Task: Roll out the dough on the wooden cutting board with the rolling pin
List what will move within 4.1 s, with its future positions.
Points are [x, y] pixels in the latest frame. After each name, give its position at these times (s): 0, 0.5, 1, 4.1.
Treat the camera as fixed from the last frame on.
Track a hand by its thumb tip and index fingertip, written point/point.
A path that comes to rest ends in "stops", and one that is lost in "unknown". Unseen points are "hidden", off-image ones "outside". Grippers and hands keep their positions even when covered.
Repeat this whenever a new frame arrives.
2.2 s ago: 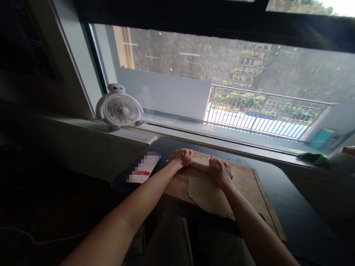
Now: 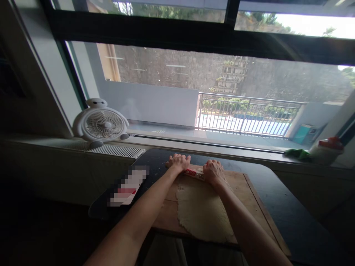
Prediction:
wooden rolling pin with red label: [194, 173] [191, 180] [195, 171] [204, 179]
left hand: [190, 157]/[186, 162] [185, 173]/[182, 169] [190, 160]/[186, 163] [199, 172]/[198, 167]
right hand: [206, 164]/[208, 167] [202, 177]/[203, 176] [206, 164]/[208, 167] [218, 194]/[214, 185]

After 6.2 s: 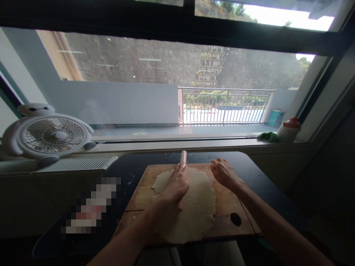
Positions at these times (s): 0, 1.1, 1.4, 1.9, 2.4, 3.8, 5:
wooden rolling pin with red label: [182, 168] [184, 182] [185, 181] [194, 186] [197, 184] [200, 179] [200, 196]
left hand: [185, 180]/[188, 167] [179, 205]/[181, 185] [182, 205]/[182, 186] [185, 203]/[187, 190] [188, 204]/[190, 190] [191, 170]/[190, 171] [188, 182]/[190, 180]
right hand: [213, 165]/[212, 166] [183, 164]/[185, 159] [182, 161]/[184, 157] [202, 166]/[199, 166] [205, 165]/[202, 162] [212, 167]/[212, 169] [212, 211]/[212, 196]

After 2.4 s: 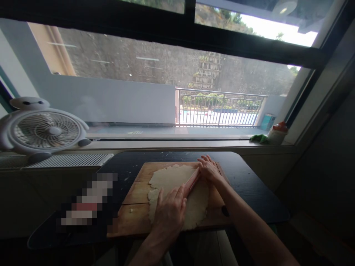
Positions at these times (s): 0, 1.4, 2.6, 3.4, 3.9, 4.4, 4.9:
wooden rolling pin with red label: [192, 181] [195, 176] [195, 191] [197, 180] [194, 185] [194, 187] [195, 188]
left hand: [183, 198]/[186, 185] [186, 168]/[186, 169] [184, 178]/[185, 177] [189, 171]/[188, 172] [182, 177]/[182, 175] [186, 185]/[180, 183] [182, 191]/[187, 184]
right hand: [200, 163]/[198, 161] [206, 165]/[206, 168] [205, 204]/[205, 190] [208, 175]/[209, 175] [210, 181]/[211, 185] [209, 183]/[210, 187] [211, 182]/[213, 188]

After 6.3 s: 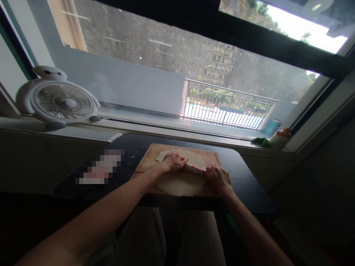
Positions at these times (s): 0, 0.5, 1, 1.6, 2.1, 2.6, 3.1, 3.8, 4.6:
wooden rolling pin with red label: [195, 169] [194, 173] [193, 176] [194, 169] [196, 166] [194, 178] [196, 165] [193, 172] [189, 179]
right hand: [210, 166]/[210, 173] [209, 170]/[209, 177] [207, 173]/[208, 178] [208, 166]/[208, 172] [209, 162]/[209, 169] [209, 172]/[209, 178] [208, 161]/[208, 167] [208, 168]/[207, 174] [204, 179]/[203, 185]

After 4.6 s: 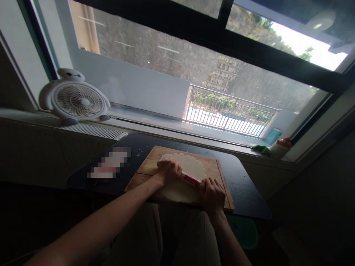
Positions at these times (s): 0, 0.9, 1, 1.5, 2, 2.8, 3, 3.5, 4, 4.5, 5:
wooden rolling pin with red label: [190, 180] [185, 174] [194, 176] [184, 177] [196, 175] [203, 180] [194, 181] [191, 181] [181, 180] [189, 184] [163, 179]
left hand: [180, 166]/[177, 168] [177, 161]/[175, 163] [186, 161]/[183, 163] [176, 162]/[174, 164] [191, 157]/[188, 161] [197, 161]/[195, 166] [189, 161]/[186, 166] [187, 160]/[184, 165] [177, 159]/[174, 165] [184, 161]/[181, 167] [162, 158]/[160, 164]
right hand: [205, 181]/[204, 186] [199, 180]/[198, 184] [206, 180]/[206, 185] [197, 181]/[197, 187] [209, 182]/[209, 188] [216, 189]/[216, 194] [207, 187]/[208, 193] [205, 189]/[206, 196] [194, 187]/[195, 194] [201, 193]/[203, 201] [179, 185]/[181, 193]

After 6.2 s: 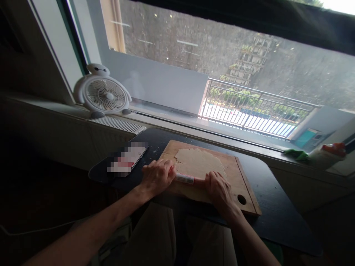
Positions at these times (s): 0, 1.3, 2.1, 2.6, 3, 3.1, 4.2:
wooden rolling pin with red label: [188, 180] [188, 179] [202, 175] [204, 163] [202, 168] [203, 165] [201, 158]
left hand: [174, 167]/[170, 170] [179, 171]/[175, 174] [190, 158]/[188, 162] [193, 151]/[190, 147] [190, 156]/[187, 157] [191, 149]/[187, 152] [186, 142]/[184, 146]
right hand: [207, 175]/[208, 183] [206, 166]/[206, 175] [219, 172]/[219, 178] [222, 158]/[220, 163] [222, 164]/[221, 172] [221, 160]/[221, 169] [220, 153]/[219, 161]

